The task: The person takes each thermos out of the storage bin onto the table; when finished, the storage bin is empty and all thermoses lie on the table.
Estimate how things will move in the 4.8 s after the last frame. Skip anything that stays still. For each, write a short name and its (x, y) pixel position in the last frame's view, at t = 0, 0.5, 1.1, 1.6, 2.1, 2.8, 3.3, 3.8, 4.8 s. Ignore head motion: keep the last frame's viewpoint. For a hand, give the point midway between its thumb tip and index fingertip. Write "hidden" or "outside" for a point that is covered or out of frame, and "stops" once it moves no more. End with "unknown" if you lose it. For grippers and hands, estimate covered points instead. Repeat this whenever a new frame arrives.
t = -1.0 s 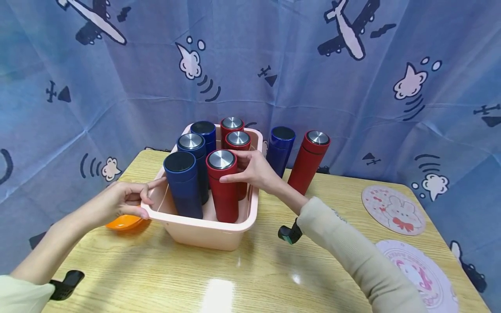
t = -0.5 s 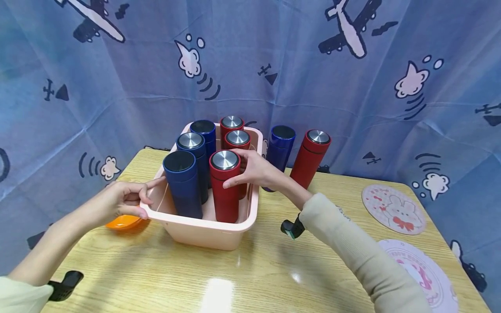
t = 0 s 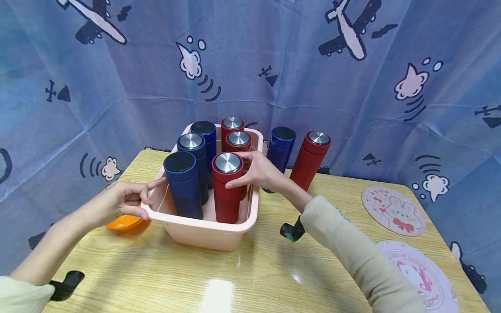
matte red thermos with steel top: (227, 190) (232, 185) (234, 185) (243, 167) (257, 148) (299, 152) (314, 173) (319, 184) (344, 190)
right hand: (235, 170) (240, 161) (244, 160) (257, 140) (276, 117) (317, 124) (331, 149) (338, 165) (363, 173)

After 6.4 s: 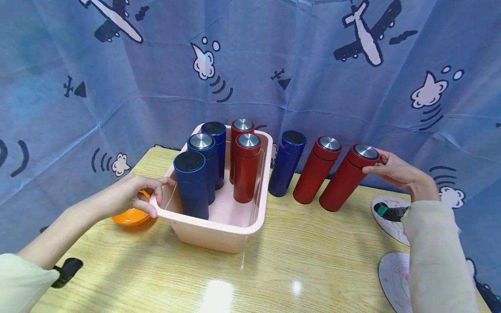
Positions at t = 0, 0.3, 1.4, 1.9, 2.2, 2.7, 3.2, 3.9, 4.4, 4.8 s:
right hand: (367, 162) (368, 163) (391, 175) (364, 178) (346, 182) (315, 182) (291, 161) (272, 144) (262, 141) (258, 144)

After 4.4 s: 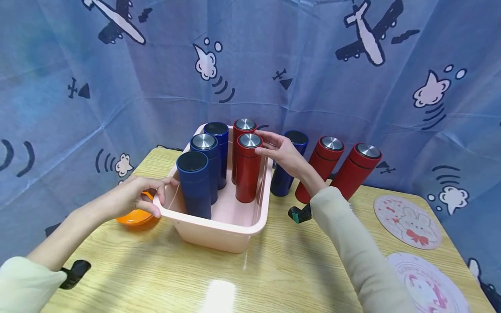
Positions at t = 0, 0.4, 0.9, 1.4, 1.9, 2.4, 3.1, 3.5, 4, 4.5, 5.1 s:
glossy red thermos with steel top: (247, 169) (248, 169) (245, 175) (243, 180) (243, 181) (243, 181) (245, 170) (248, 164) (256, 153) (278, 137) (320, 143)
right hand: (264, 141) (260, 143) (257, 149) (255, 157) (248, 161) (247, 164) (256, 149) (260, 136) (266, 124) (289, 105) (335, 112)

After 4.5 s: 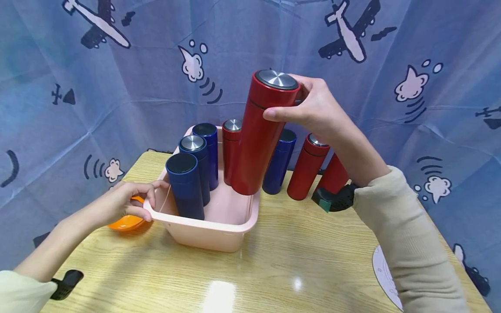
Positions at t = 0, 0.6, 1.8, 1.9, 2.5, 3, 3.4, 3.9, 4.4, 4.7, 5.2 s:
glossy red thermos with steel top: (260, 134) (301, 138) (317, 177) (312, 178) (298, 186) (286, 189) (280, 189) (276, 185) (274, 181) stops
right hand: (272, 103) (316, 109) (335, 154) (331, 158) (316, 170) (308, 174) (302, 174) (296, 168) (292, 163) stops

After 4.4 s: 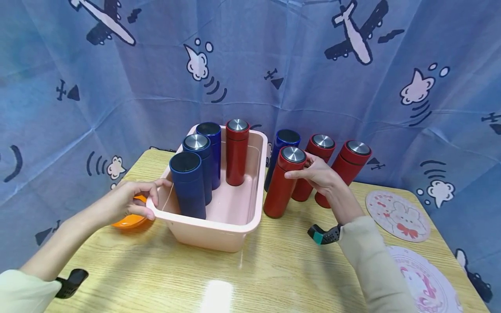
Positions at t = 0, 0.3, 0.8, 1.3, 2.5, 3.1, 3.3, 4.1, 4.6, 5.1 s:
right hand: (295, 165) (294, 164) (294, 167) (302, 169) (317, 181) (297, 178) (281, 165) (258, 121) (252, 133) (246, 138)

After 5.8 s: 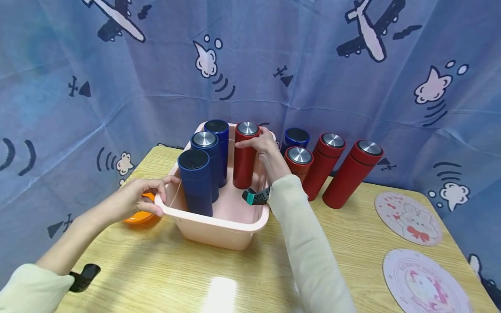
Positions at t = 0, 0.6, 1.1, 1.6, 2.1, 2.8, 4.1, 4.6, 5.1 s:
glossy red thermos with steel top: (245, 156) (239, 158) (238, 155) (242, 156) (246, 154) (255, 146) (322, 159) (326, 176) (336, 185)
right hand: (253, 137) (247, 137) (244, 131) (247, 132) (253, 130) (266, 118) (342, 134) (348, 151) (356, 165)

